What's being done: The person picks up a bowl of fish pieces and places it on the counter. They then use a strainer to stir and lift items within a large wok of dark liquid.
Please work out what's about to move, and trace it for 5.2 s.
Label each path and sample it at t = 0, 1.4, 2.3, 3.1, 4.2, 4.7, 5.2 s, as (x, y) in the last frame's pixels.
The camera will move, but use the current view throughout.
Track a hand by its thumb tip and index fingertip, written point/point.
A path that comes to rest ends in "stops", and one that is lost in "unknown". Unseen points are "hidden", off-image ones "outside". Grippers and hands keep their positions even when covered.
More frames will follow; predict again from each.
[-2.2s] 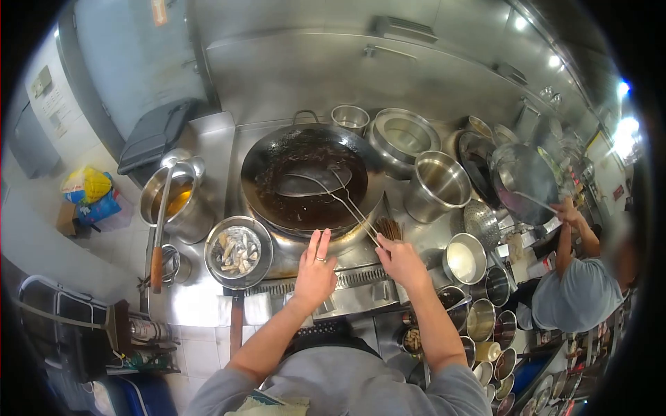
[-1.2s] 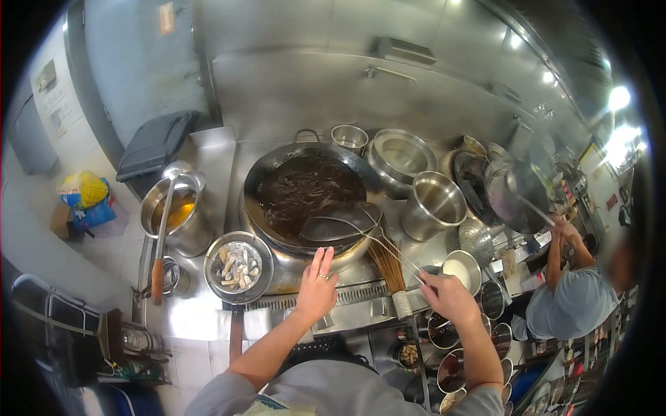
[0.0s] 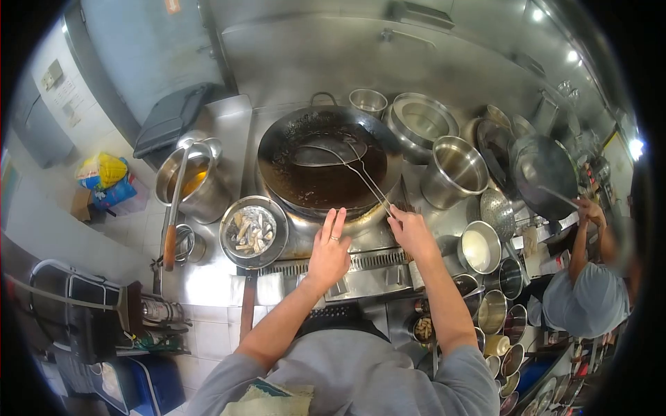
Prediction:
long-handled wire mesh strainer: (332, 154) (361, 163) (328, 163) (337, 193) (326, 130) (315, 156) (319, 182)
right hand: (390, 219)/(390, 208) (416, 230)/(418, 216) (390, 229)/(391, 216) (427, 270)/(427, 255) (398, 192)/(397, 182) (396, 215)/(393, 206) (425, 246)/(418, 233)

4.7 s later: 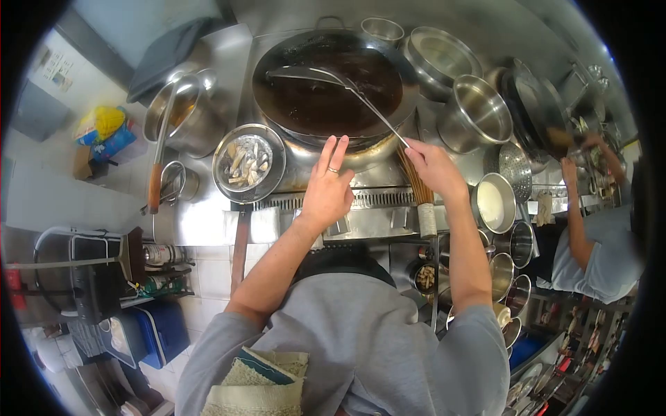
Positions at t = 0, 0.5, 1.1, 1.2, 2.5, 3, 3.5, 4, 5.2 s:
long-handled wire mesh strainer: (314, 76) (318, 105) (328, 96) (330, 91) (319, 86) (322, 106) (338, 96) (345, 60) (301, 91)
right hand: (408, 150)/(405, 139) (440, 190)/(433, 173) (436, 171)/(434, 158) (431, 163)/(431, 152) (409, 161)/(409, 148) (438, 195)/(434, 179) (445, 177)/(443, 164) (429, 136)/(429, 128) (424, 182)/(417, 169)

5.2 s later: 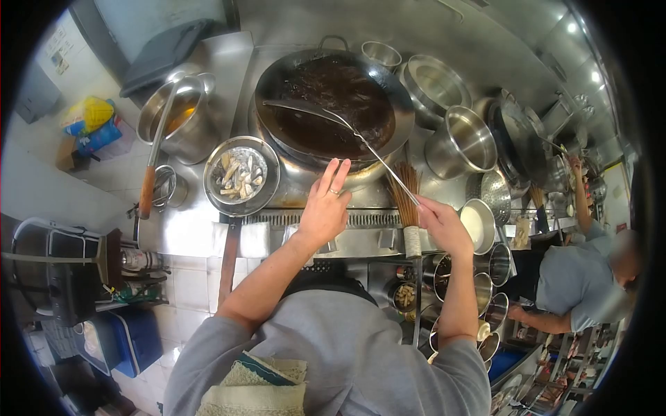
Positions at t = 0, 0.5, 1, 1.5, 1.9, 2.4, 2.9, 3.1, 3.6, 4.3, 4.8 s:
long-handled wire mesh strainer: (309, 110) (322, 81) (317, 105) (338, 79) (353, 69) (351, 103) (336, 125) (326, 127) (324, 97) (353, 67) (336, 95)
right hand: (418, 208)/(411, 194) (435, 210)/(428, 195) (415, 208)/(411, 198) (413, 172)/(411, 162) (419, 165)/(418, 158) (428, 210)/(427, 199) (431, 230)/(427, 216) (428, 228)/(425, 212) (406, 187)/(404, 177) (413, 152)/(412, 145) (403, 184)/(404, 172)

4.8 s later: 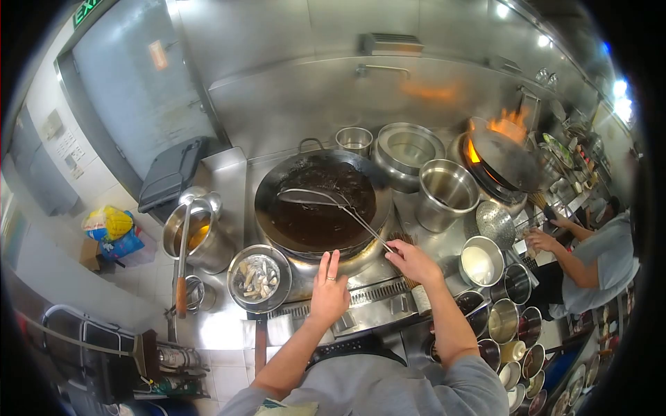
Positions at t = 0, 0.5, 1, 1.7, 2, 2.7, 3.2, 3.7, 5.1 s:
long-handled wire mesh strainer: (314, 199) (311, 224) (320, 222) (313, 183) (321, 172) (317, 213) (320, 229) (331, 208) (315, 215)
right hand: (388, 255)/(389, 244) (401, 285)/(398, 267) (411, 283)/(409, 263) (384, 244)/(383, 230) (385, 234)/(386, 219) (394, 278)/(395, 261) (415, 293)/(412, 272) (411, 264)/(411, 246) (389, 277)/(389, 256)

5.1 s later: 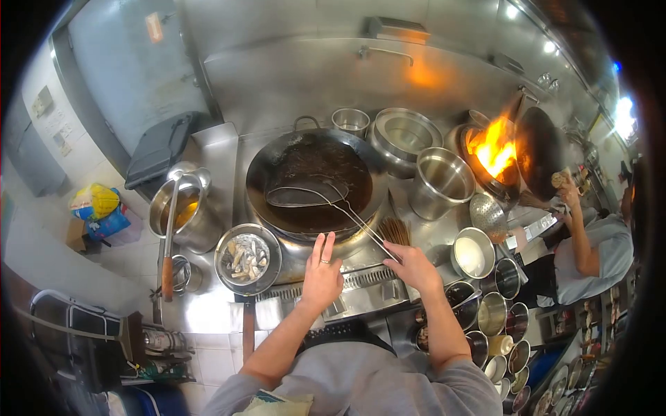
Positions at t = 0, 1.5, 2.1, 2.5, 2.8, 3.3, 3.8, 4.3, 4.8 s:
long-handled wire mesh strainer: (311, 194) (322, 163) (320, 183) (330, 205) (345, 212) (351, 198) (326, 173) (313, 168) (323, 197)
right hand: (385, 262)/(385, 241) (385, 226)/(383, 208) (385, 248)/(383, 230) (406, 272)/(404, 252) (434, 276)/(430, 256) (430, 263)/(427, 243) (394, 233)/(391, 216) (378, 229)/(375, 213) (395, 263)/(394, 245)

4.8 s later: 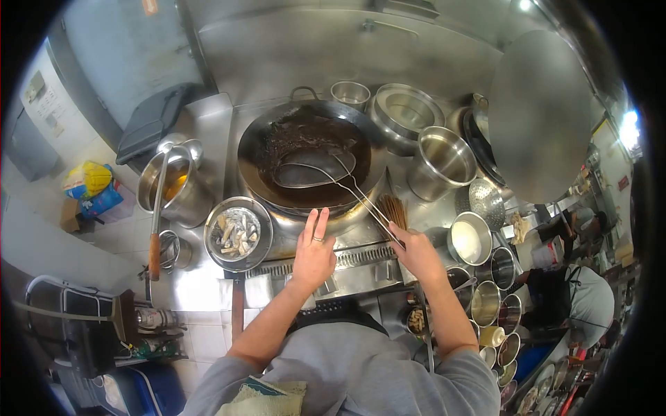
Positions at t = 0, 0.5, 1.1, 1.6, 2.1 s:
long-handled wire mesh strainer: (317, 171) (343, 189) (349, 161) (314, 136) (317, 158)
left hand: (329, 252)/(329, 247) (329, 251)/(330, 246) (329, 252)/(328, 247) (328, 252)/(330, 246) (330, 248)/(333, 229)
right hand: (392, 245)/(391, 225) (440, 258)/(436, 237) (422, 230)/(420, 212) (380, 203)/(378, 185) (383, 229)/(382, 211)

